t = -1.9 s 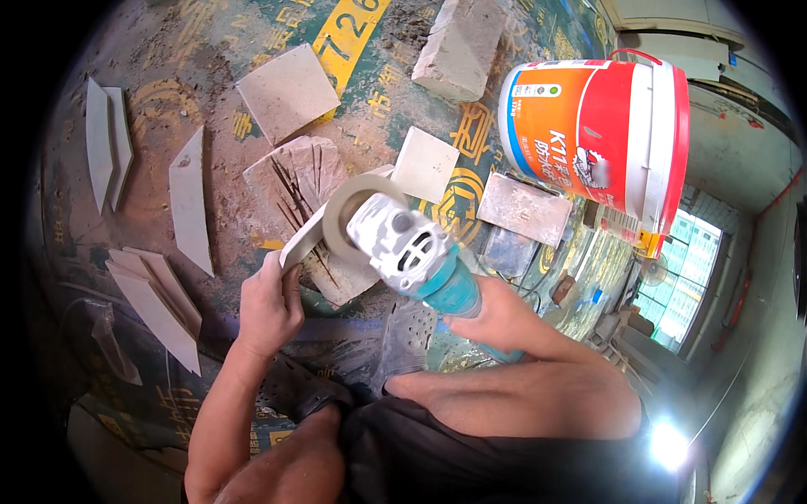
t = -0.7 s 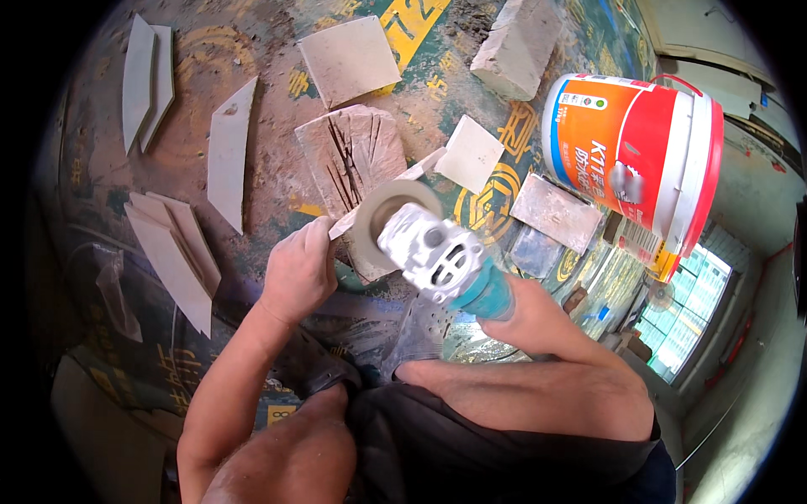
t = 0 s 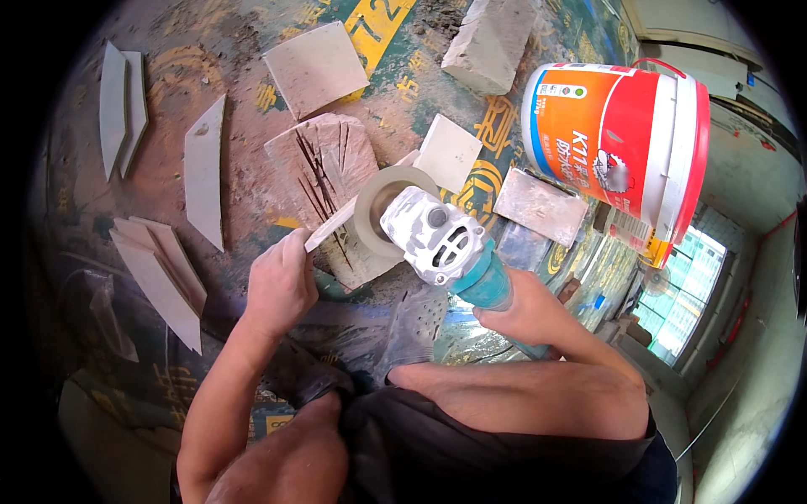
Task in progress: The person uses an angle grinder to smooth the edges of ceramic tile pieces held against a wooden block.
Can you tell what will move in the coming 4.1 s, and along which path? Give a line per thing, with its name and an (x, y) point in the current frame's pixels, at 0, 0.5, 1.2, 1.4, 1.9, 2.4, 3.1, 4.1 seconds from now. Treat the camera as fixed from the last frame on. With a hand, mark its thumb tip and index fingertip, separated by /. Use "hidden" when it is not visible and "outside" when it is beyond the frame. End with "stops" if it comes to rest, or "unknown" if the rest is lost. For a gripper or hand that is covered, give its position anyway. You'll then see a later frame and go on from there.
teal and white angle grinder: (454, 249) (433, 262) (526, 223) (521, 221) (498, 236) (469, 257) (438, 255) (444, 233)
plain trapezoid tile piece: (351, 210) (344, 204) (332, 200) (321, 195) (297, 174) (323, 226) stops
left hand: (306, 255)/(307, 233) (308, 251)/(305, 235) (265, 185)/(270, 194) (266, 176)/(270, 184) (337, 207)/(273, 171) (295, 256)/(287, 239) stops
right hand: (479, 318)/(479, 291) (468, 318)/(468, 289) (506, 295)/(507, 284) (502, 295)/(501, 285) (489, 308)/(488, 297) (480, 323)/(476, 307) (476, 306)/(471, 282) (477, 294)/(473, 277)

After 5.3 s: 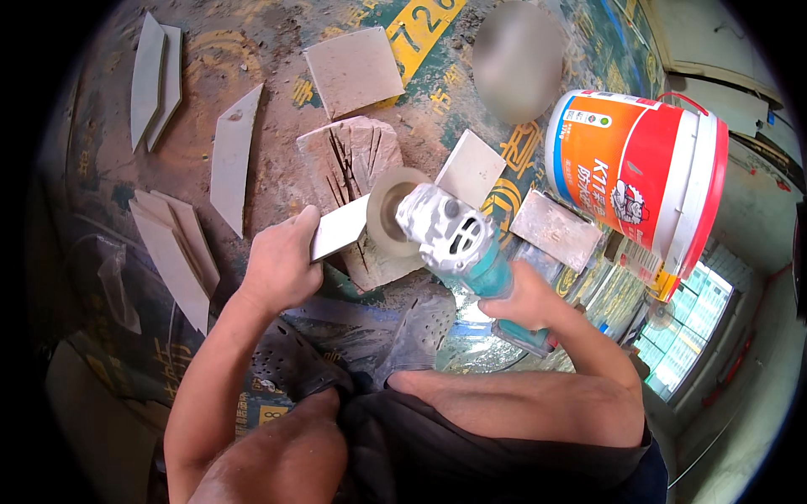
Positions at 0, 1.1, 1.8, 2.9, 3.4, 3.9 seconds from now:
teal and white angle grinder: (464, 246) (452, 261) (511, 238) (484, 278) (486, 278) (473, 297)
plain trapezoid tile piece: (340, 227) (337, 231) (333, 215) (144, 85) stops
trapezoid tile piece with a blemish: (233, 159) (233, 159) (233, 159) (258, 151) (343, 235) (358, 236)
left hand: (306, 252)/(306, 232) (307, 252)/(308, 232) (313, 252)/(292, 226) (277, 181)/(237, 165) (324, 222)/(326, 248) (333, 218)/(357, 251)
right hand: (482, 309)/(482, 294) (482, 321)/(482, 306) (509, 300)/(509, 287) (483, 335)/(480, 321) (485, 337)/(481, 321) (478, 346)/(472, 323)

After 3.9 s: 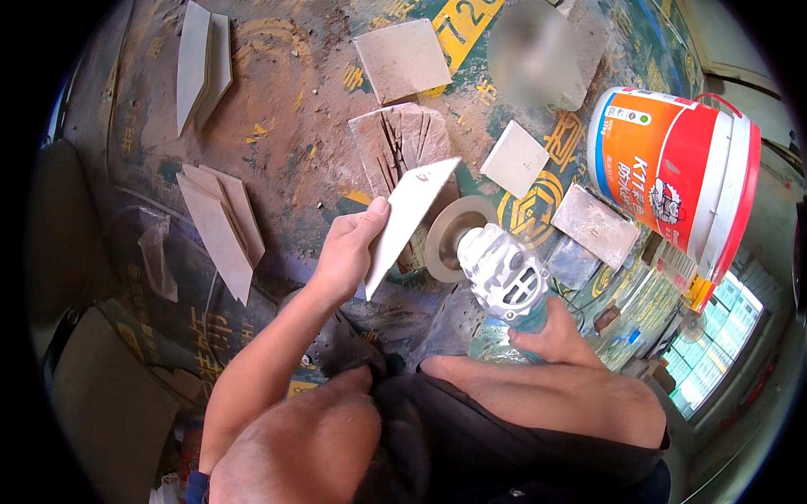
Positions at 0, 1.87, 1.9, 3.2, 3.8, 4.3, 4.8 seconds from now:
teal and white angle grinder: (512, 286) (490, 281) (492, 281) (529, 249) (480, 290) (480, 282) (510, 242)
right hand: (512, 335)/(508, 311) (506, 330)/(504, 311) (507, 329)/(505, 310) (527, 314)/(525, 296) (505, 337)/(502, 311) (505, 330)/(501, 301) (521, 302)/(520, 284)

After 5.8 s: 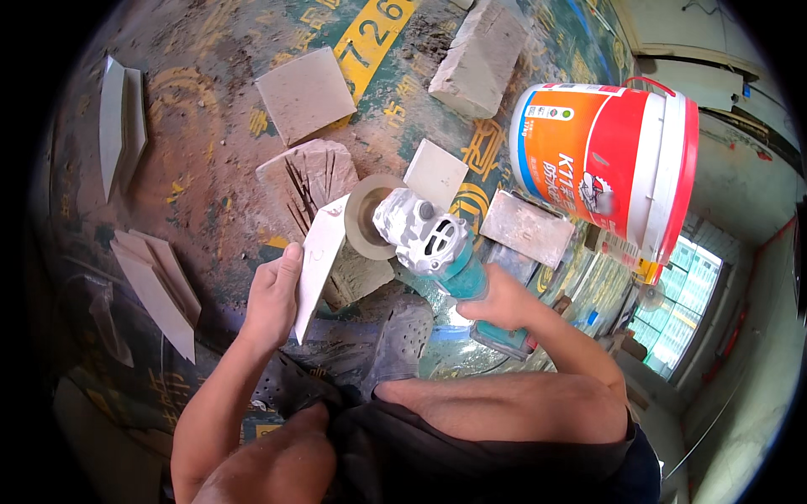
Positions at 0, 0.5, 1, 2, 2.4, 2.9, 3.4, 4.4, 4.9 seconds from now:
teal and white angle grinder: (440, 249) (432, 245) (411, 258) (412, 298) (416, 310) (434, 295) (425, 311) (421, 294) (451, 252)
trapezoid tile piece with a blemish: (319, 253) (314, 255) (304, 273) (315, 244) (322, 245) (329, 253) (331, 251) (324, 249) (328, 255)
left hand: (291, 244)/(317, 279) (289, 239)/(308, 280) (287, 243)/(300, 285) (292, 238)/(313, 280) (298, 241)/(332, 264) (304, 245)/(326, 276) (305, 244)/(325, 273) (297, 246)/(318, 279) (300, 249)/(320, 281)
right hand: (461, 312)/(460, 299) (452, 310)/(446, 291) (442, 321)/(434, 296) (452, 340)/(444, 314) (456, 346)/(447, 322) (464, 349)/(460, 325) (461, 355)/(453, 331) (459, 339)/(455, 319) (470, 314)/(468, 299)

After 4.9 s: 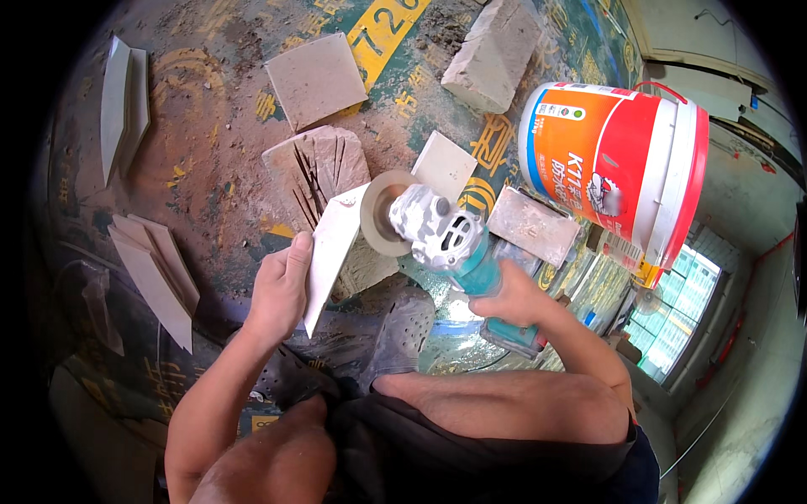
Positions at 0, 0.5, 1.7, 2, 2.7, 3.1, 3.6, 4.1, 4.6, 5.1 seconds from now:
teal and white angle grinder: (456, 246) (445, 252) (435, 273) (452, 247) (424, 318) (422, 330) (421, 332) (424, 333) (422, 331) (427, 323)
right hand: (474, 309)/(472, 293) (469, 314)/(468, 298) (466, 327)/(461, 308) (473, 311)/(469, 296) (460, 361)/(450, 333) stops

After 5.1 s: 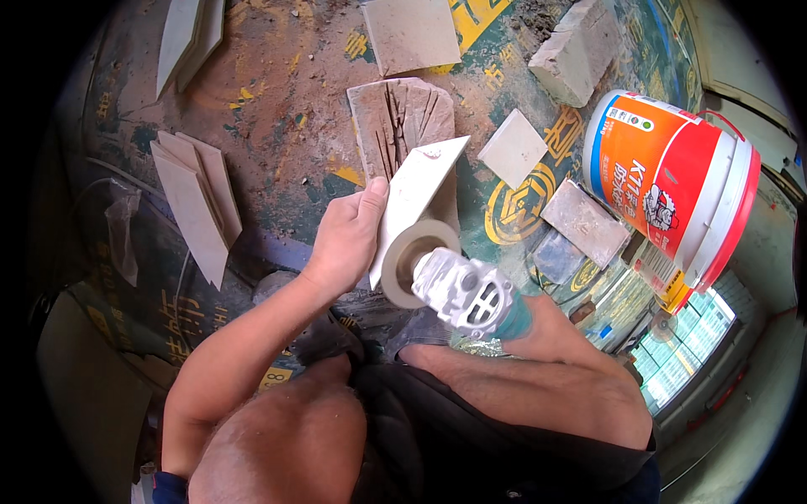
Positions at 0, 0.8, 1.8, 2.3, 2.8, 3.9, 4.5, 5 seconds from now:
teal and white angle grinder: (474, 297) (502, 259) (516, 259) (514, 254) (469, 261) (467, 243) (449, 249) (484, 236)
trapezoid tile piece with a blemish: (409, 198) (397, 199) (341, 175) (384, 162) (402, 164) stops
left hand: (379, 181)/(394, 218) (369, 181)/(385, 218) (328, 148)/(321, 138) (350, 198)/(356, 170) (367, 192)/(385, 159) (361, 192)/(382, 160) stops
right hand: (502, 342)/(494, 314) (508, 316)/(510, 300) (506, 317)/(501, 301) (506, 318)/(500, 299) (485, 322)/(485, 292) (488, 310)/(491, 281) (486, 311)/(491, 282) (496, 308)/(499, 283)

